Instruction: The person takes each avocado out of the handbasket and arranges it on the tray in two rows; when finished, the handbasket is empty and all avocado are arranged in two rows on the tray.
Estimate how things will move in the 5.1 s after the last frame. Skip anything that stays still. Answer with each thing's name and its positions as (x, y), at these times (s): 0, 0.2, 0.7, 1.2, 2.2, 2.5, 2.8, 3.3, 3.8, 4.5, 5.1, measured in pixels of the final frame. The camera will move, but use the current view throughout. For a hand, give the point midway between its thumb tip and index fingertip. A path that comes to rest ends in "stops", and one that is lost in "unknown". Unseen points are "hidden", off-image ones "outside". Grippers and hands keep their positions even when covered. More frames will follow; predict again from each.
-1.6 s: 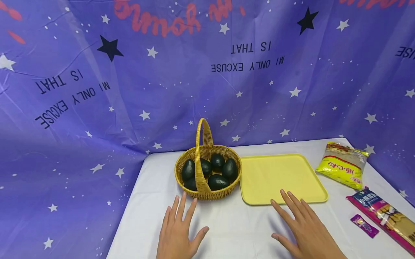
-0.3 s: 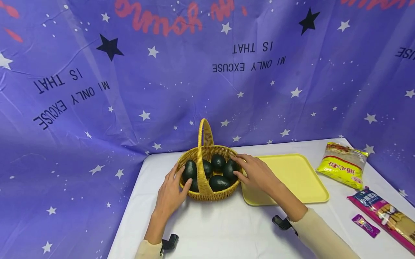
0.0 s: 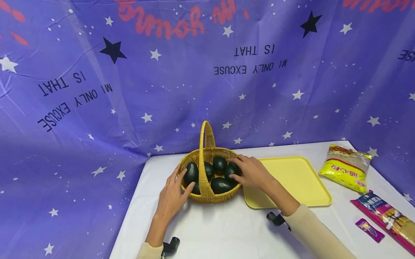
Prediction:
dark green avocado: (232, 171) (232, 171) (230, 173) (229, 174) (232, 171) (233, 169) (236, 168) (242, 168) (248, 170) (257, 173) (255, 170)
right hand: (228, 168) (226, 169) (225, 174) (225, 176) (227, 171) (228, 168) (231, 168) (238, 167) (245, 170) (253, 173) (252, 170)

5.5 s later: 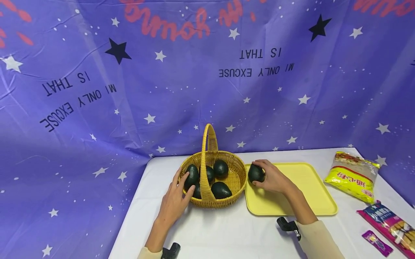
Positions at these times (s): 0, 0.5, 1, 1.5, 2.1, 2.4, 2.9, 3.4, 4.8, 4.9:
right hand: (253, 173) (252, 171) (251, 171) (251, 172) (252, 171) (252, 169) (249, 167) (239, 170) (220, 183) (218, 184)

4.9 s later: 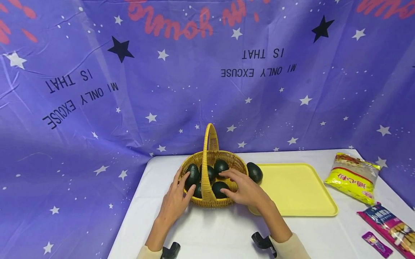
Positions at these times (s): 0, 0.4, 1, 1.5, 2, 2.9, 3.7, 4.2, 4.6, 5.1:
dark green avocado: (220, 190) (220, 190) (221, 189) (220, 189) (221, 189) (221, 187) (227, 179) (232, 175) (236, 172) (239, 171)
right hand: (219, 183) (217, 186) (214, 188) (214, 190) (214, 189) (215, 186) (222, 178) (226, 174) (230, 172) (233, 170)

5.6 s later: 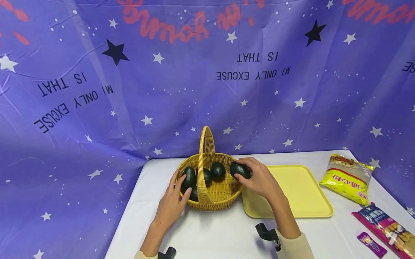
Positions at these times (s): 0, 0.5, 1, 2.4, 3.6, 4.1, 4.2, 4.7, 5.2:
dark green avocado: (240, 170) (246, 168) (252, 166) (265, 165) (268, 166) (268, 168) stops
right hand: (235, 169) (242, 166) (247, 164) (262, 163) (266, 164) (266, 166) stops

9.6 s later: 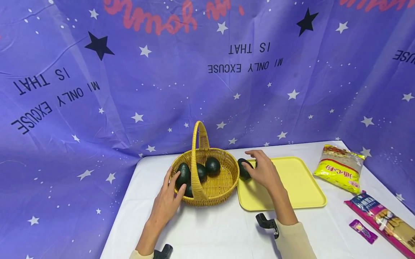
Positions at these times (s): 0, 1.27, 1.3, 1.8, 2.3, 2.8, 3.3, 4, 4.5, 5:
right hand: (244, 159) (227, 163) (227, 163) (222, 165) (215, 166) (211, 166) (208, 166) stops

